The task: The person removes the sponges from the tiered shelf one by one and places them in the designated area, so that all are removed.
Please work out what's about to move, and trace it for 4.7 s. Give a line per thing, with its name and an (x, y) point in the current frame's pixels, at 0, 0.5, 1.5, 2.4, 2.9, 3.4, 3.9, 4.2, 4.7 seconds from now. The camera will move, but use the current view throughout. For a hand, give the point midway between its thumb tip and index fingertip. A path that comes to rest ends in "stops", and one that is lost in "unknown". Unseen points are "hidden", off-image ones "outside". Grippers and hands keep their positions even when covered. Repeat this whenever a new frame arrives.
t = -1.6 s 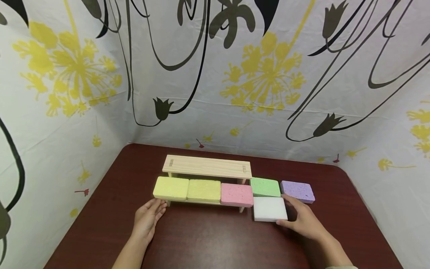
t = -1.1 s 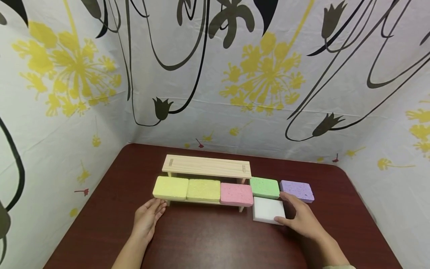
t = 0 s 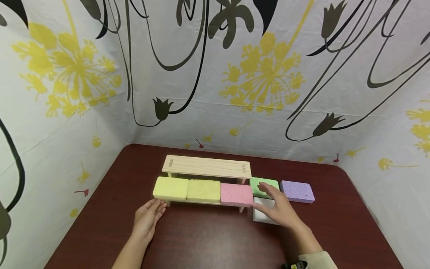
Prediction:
pink sponge: (236, 194) (236, 194) (238, 194) (253, 195) (265, 199) (279, 203) (295, 207) (302, 210) (308, 215)
right hand: (261, 194) (253, 194) (248, 194) (263, 197) (276, 201) (288, 205) (306, 209) (313, 212) (318, 216)

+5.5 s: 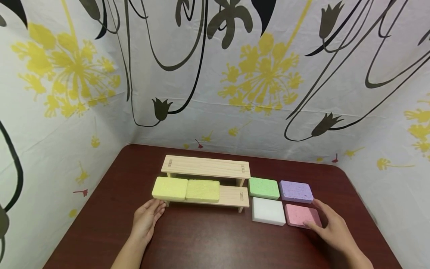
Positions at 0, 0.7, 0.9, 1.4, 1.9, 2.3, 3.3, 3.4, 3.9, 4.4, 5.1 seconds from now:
right hand: (313, 212) (295, 204) (290, 202) (275, 201) (263, 200) (252, 199) (232, 197) (230, 196) (224, 192) (220, 191) (215, 191)

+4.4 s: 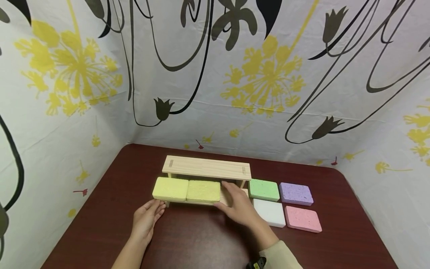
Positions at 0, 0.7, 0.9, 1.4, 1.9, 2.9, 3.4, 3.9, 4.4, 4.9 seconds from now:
speckled yellow sponge: (204, 191) (204, 192) (205, 193) (210, 195) (217, 198) (232, 208) (241, 213) (252, 219) (264, 231) (272, 241)
right hand: (221, 192) (216, 192) (217, 193) (223, 195) (230, 200) (245, 210) (255, 216) (265, 221) (277, 232) (284, 242)

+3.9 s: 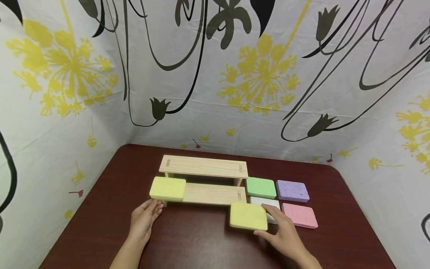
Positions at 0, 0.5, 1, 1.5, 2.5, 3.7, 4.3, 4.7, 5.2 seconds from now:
speckled yellow sponge: (249, 217) (261, 227) (269, 237) stops
right hand: (262, 219) (274, 229) (281, 238) (281, 239) (254, 216) (226, 196) (214, 192) (204, 190) (194, 190)

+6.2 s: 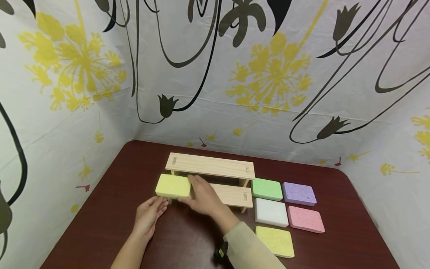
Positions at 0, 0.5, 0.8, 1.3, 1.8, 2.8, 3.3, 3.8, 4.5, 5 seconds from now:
smooth yellow sponge: (173, 186) (179, 187) (186, 190) (197, 198) (209, 201) (228, 208) (240, 210) (250, 215) (262, 220) (277, 225)
right hand: (187, 186) (194, 188) (201, 192) (212, 200) (224, 203) (242, 210) (254, 213) (263, 218) (276, 223) (290, 228)

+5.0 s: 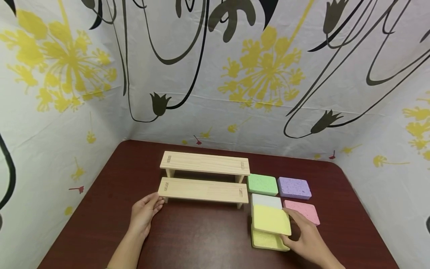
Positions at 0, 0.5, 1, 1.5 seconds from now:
smooth yellow sponge: (272, 220) (285, 223) (300, 227) (311, 232)
right hand: (285, 222) (299, 226) (315, 230) (324, 236)

